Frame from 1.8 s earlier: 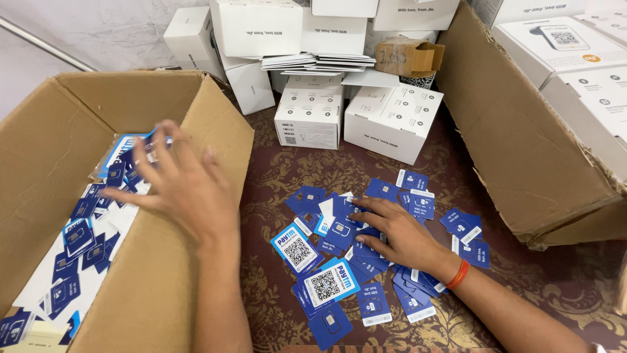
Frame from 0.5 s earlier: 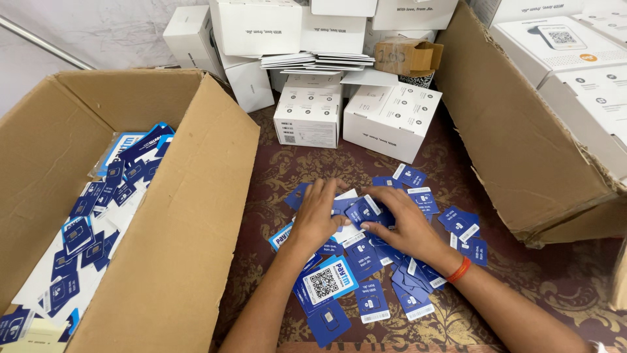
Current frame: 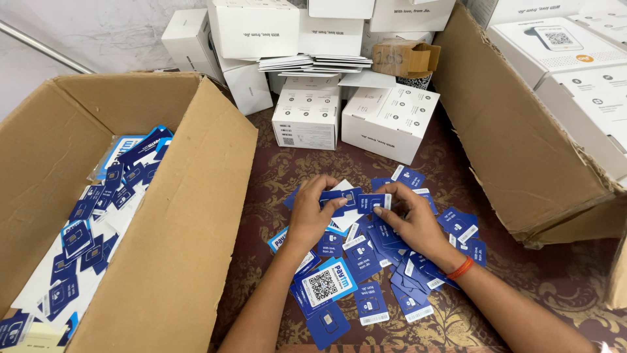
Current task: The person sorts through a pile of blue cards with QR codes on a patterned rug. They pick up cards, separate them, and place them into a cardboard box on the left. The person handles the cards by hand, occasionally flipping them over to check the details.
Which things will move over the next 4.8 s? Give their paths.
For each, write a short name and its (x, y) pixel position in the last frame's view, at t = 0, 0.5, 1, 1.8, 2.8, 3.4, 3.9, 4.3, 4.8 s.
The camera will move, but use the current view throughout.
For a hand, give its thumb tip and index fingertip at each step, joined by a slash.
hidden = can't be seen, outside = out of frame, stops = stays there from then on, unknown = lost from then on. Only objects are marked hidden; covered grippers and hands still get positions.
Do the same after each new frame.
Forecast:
bunch of blue SIM cards and white cards: (351, 203) (355, 204) (362, 208) (349, 190) (370, 194) (368, 195) (370, 196) (371, 197) (292, 144)
left hand: (346, 198)/(337, 187) (352, 197)/(346, 191) (369, 214)/(362, 189) (322, 181)/(320, 180) (357, 198)/(355, 198) (358, 202)/(355, 181) (362, 206)/(361, 185) (367, 212)/(367, 178) (286, 168)/(261, 147)
right hand: (376, 211)/(376, 198) (378, 208)/(373, 198) (380, 207)/(372, 199) (390, 200)/(383, 183) (382, 204)/(381, 183) (385, 201)/(381, 182) (386, 198)/(381, 179) (384, 205)/(378, 172) (384, 199)/(388, 163)

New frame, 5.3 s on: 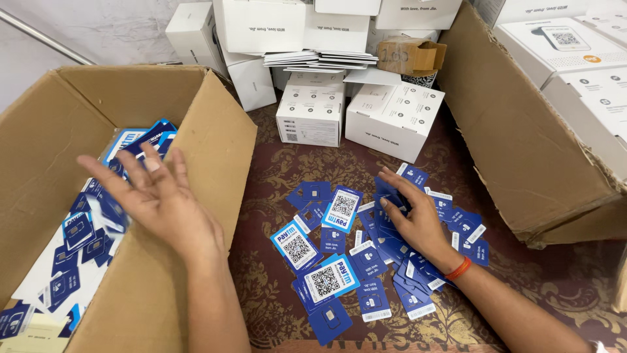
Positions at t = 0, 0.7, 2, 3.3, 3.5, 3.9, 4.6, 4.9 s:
small stack of blue SIM cards: hidden hidden (363, 201) (371, 204) (364, 200) (363, 202) (375, 211) (376, 211)
Paytm QR code card: (342, 209) (353, 212) (351, 239) stops
left hand: (145, 160)/(89, 159) (361, 220)/(331, 188) (352, 193)/(350, 184) (367, 205)/(369, 189) (362, 204)/(359, 181) (360, 203)/(358, 181) (374, 214)/(371, 186) (373, 215)/(366, 178)
right hand: (383, 202)/(381, 174) (391, 205)/(408, 172) (377, 210)/(374, 199) (392, 193)/(394, 186) (390, 198)/(390, 188) (390, 197)/(388, 186) (390, 200)/(377, 181) (390, 200)/(379, 176)

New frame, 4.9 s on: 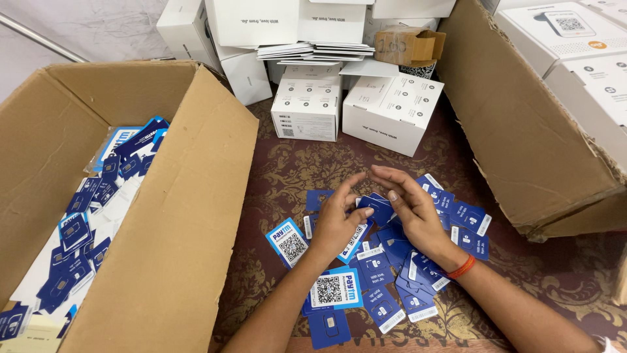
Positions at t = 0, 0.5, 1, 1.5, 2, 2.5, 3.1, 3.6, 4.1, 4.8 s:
small stack of blue SIM cards: (375, 207) (375, 199) (373, 199) (376, 193) (370, 193) (118, 156) hidden hidden hidden hidden
Paytm QR code card: (354, 239) (354, 239) (354, 239) (354, 239) (354, 239) (354, 239) (354, 239) (354, 239) (325, 230) hidden
blue SIM card with barcode strip: hidden hidden hidden hidden hidden (417, 305) (417, 305) (424, 306) (418, 268) (417, 269)
left hand: (372, 211)/(364, 173) (366, 200)/(370, 169) (368, 205)/(377, 169) (386, 219)/(366, 168) (376, 213)/(360, 173) (169, 167)/(61, 151) (251, 164)/(224, 131) (414, 323)/(416, 239) (409, 269)/(404, 220) (364, 220)/(351, 180)
right hand: (389, 195)/(377, 171) (393, 187)/(365, 202) (385, 202)/(366, 184) (389, 193)/(368, 171) (391, 194)/(373, 173) (396, 198)/(400, 175) (364, 249)/(357, 200) (400, 218)/(395, 178) (406, 212)/(400, 181) (377, 233)/(370, 184)

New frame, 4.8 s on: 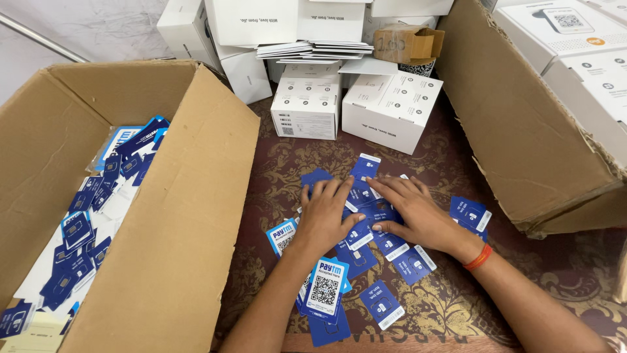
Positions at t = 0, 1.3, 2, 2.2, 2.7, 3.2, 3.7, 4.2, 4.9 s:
small stack of blue SIM cards: hidden (373, 203) (375, 205) (379, 209) (382, 210) (391, 190) (392, 187) stops
blue SIM card: hidden hidden hidden hidden hidden (369, 211) (366, 208) (364, 189) (379, 197)
left hand: (363, 217)/(349, 177) (375, 213)/(367, 169) (377, 220)/(370, 172) (380, 225)/(371, 174) (379, 222)/(369, 169) (376, 230)/(363, 190) (370, 226)/(362, 197) (361, 195)/(358, 188) (375, 204)/(372, 199)
right hand: (376, 230)/(368, 181) (374, 229)/(373, 192) (371, 236)/(369, 182) (371, 238)/(364, 190) (374, 229)/(362, 188) (380, 211)/(382, 164) (382, 209)/(386, 160) (381, 206)/(384, 162) (385, 201)/(384, 163)

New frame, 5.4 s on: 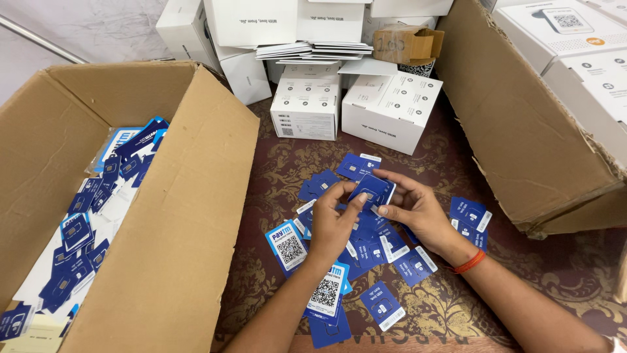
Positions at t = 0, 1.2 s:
left hand: (365, 194)/(364, 190) (387, 214)/(375, 174)

